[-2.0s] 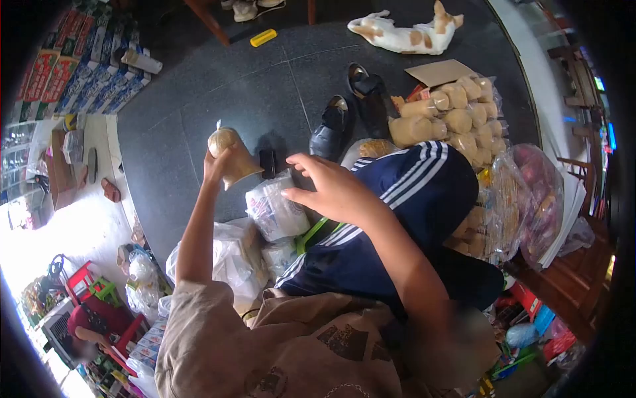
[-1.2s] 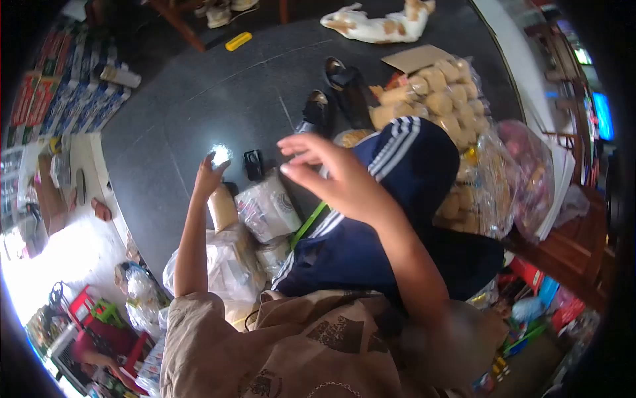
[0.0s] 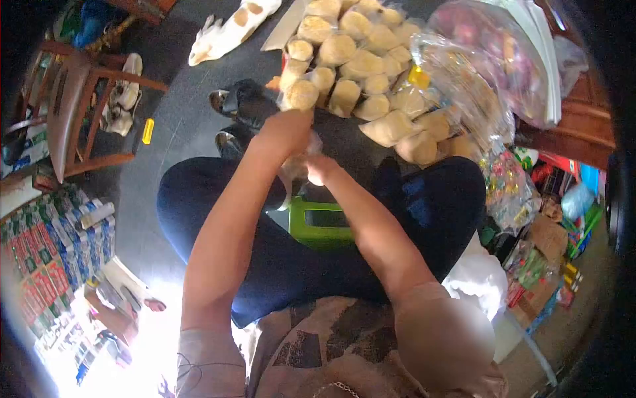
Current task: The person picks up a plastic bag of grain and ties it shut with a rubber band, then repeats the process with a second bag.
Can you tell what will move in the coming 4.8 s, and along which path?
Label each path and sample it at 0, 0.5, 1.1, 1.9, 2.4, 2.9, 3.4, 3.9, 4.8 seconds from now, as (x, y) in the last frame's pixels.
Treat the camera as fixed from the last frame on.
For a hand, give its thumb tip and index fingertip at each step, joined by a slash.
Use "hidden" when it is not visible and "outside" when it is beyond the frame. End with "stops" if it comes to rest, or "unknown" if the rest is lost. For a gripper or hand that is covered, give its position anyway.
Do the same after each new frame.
rubber band: hidden hidden hidden hidden hidden hidden (395, 81) (391, 76) (384, 62)
left hand: (301, 136)/(303, 127) (285, 131)/(286, 122) (295, 132)/(297, 124) (317, 142)/(312, 125) (327, 124)/(323, 110) (384, 104)/(375, 95) (392, 81)/(391, 81) (385, 78)/(375, 74) (354, 52)/(354, 52)
right hand: (309, 171)/(306, 165) (285, 133)/(293, 139) (308, 144)/(311, 145) (303, 149)/(308, 149) (311, 151)/(316, 143) (405, 103)/(401, 101) (405, 86)/(401, 89) (399, 83)/(396, 81) (415, 88)/(414, 81)

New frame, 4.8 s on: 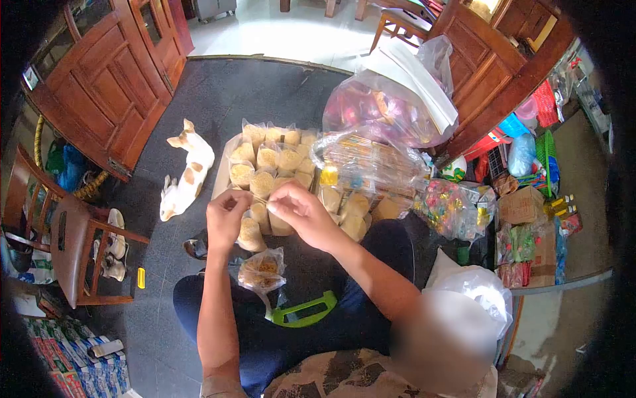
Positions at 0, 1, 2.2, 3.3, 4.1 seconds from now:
rubber band: (259, 199) (266, 197) (260, 203) (267, 196) (302, 203)
left hand: (247, 198)/(249, 197) (257, 200)/(262, 203) (255, 209)/(256, 207) (258, 202)/(263, 205) (300, 205)/(297, 203)
right hand: (272, 207)/(272, 203) (277, 192)/(272, 192) (267, 209)/(261, 209) (274, 199)/(267, 182) (307, 205)/(305, 197)

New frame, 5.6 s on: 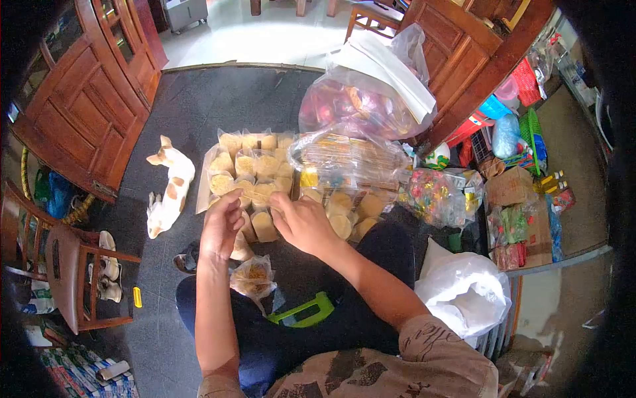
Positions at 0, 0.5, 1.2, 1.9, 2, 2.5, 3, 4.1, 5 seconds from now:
rubber band: (255, 195) (259, 198) (264, 199) (274, 200) (275, 202) (272, 213) (278, 206) (269, 205) hidden
left hand: (235, 193)/(239, 194) (249, 196)/(254, 196) (254, 199)/(257, 201) (268, 206)/(270, 207) (269, 209)/(273, 209) (269, 209)/(272, 208) (274, 211)/(277, 211) (260, 207)/(264, 207) (221, 231)/(210, 227)
right hand: (276, 214)/(276, 198) (276, 216)/(268, 198) (281, 221)/(273, 197) (283, 207)/(278, 195) (283, 205)/(278, 191) (276, 223)/(274, 216) (284, 208)/(281, 202) (281, 208)/(280, 198) (236, 238)/(249, 239)

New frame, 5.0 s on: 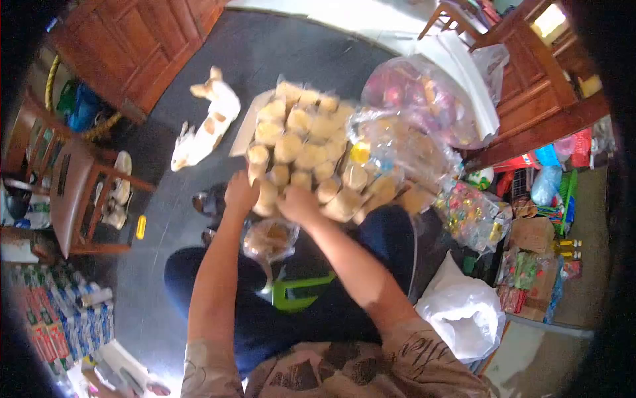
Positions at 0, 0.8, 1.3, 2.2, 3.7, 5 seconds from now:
plastic bag of grain: (264, 197) (262, 199) (263, 197) (271, 194) (456, 265) (473, 254)
left hand: (257, 181)/(245, 174) (254, 192)/(246, 193) (251, 191)/(246, 195) (239, 194)/(235, 202) (359, 254)/(359, 243) (405, 244)/(400, 245)
right hand: (275, 195)/(287, 199) (266, 184)/(278, 195) (265, 187)/(275, 195) (281, 184)/(282, 190) (582, 235)/(570, 240) (535, 252)/(527, 254)

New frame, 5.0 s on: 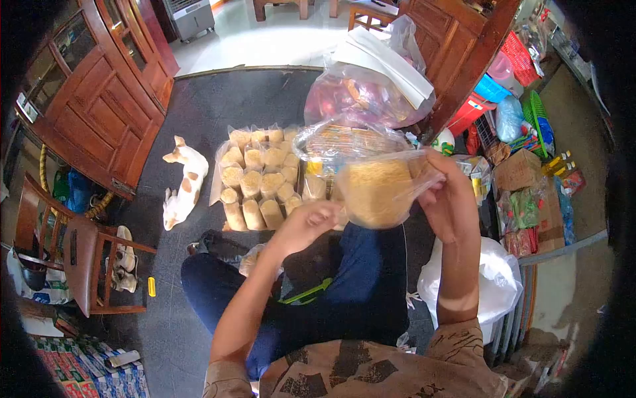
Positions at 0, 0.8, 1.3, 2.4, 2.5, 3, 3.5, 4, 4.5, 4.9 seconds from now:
plastic bag of grain: (380, 191) (260, 219) (234, 214) (210, 242) (203, 244) (166, 259) (156, 268) (159, 271) stops
left hand: (336, 214)/(336, 218) (196, 216)/(207, 241) (160, 355)/outside (163, 244)/(175, 260) (153, 244)/(169, 257) (131, 258)/(142, 277) (122, 274)/(137, 290) (124, 279)/(138, 298) (123, 279)/(136, 291) (156, 285)/(145, 241)
right hand: (437, 156)/(429, 163) (297, 164)/(283, 162) (264, 167)/(255, 166) (231, 192)/(226, 202) (219, 189)/(216, 198) (175, 212)/(190, 227) (161, 230)/(182, 243) (164, 236)/(182, 248) (159, 238)/(182, 250) (159, 242)/(181, 252)

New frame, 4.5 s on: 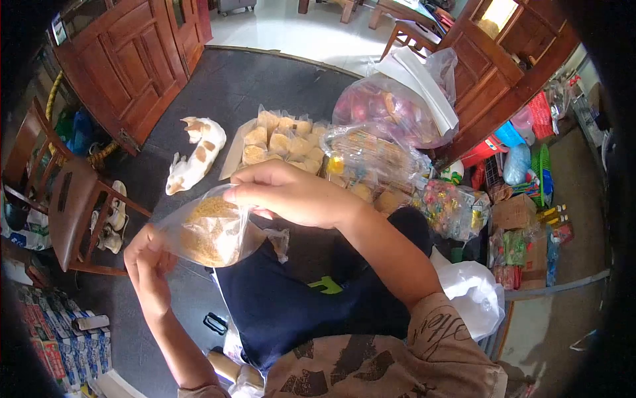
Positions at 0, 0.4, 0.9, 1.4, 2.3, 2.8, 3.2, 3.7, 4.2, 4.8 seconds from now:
plastic bag of grain: (211, 231) (215, 230) (224, 229) (224, 231) (231, 226) (253, 226) (259, 226) (243, 230) (242, 230) (246, 232)
rubber band: hidden hidden hidden hidden hidden (271, 186) (275, 179) (262, 188) stops
left hand: (149, 236)/(159, 254) (206, 250)/(189, 196) (182, 214)/(195, 203) (188, 210)/(198, 203) (196, 204)/(206, 201) (235, 206)/(236, 197) (245, 211)/(241, 204) (222, 213)/(216, 207) (226, 218)/(226, 206) (228, 216)/(226, 206)
right hand: (226, 194)/(249, 214) (226, 198)/(248, 215) (244, 192)/(253, 203) (239, 221)/(239, 197) (240, 214)/(244, 178) (266, 206)/(277, 191) (271, 207)/(278, 186) (252, 214)/(256, 204) stops

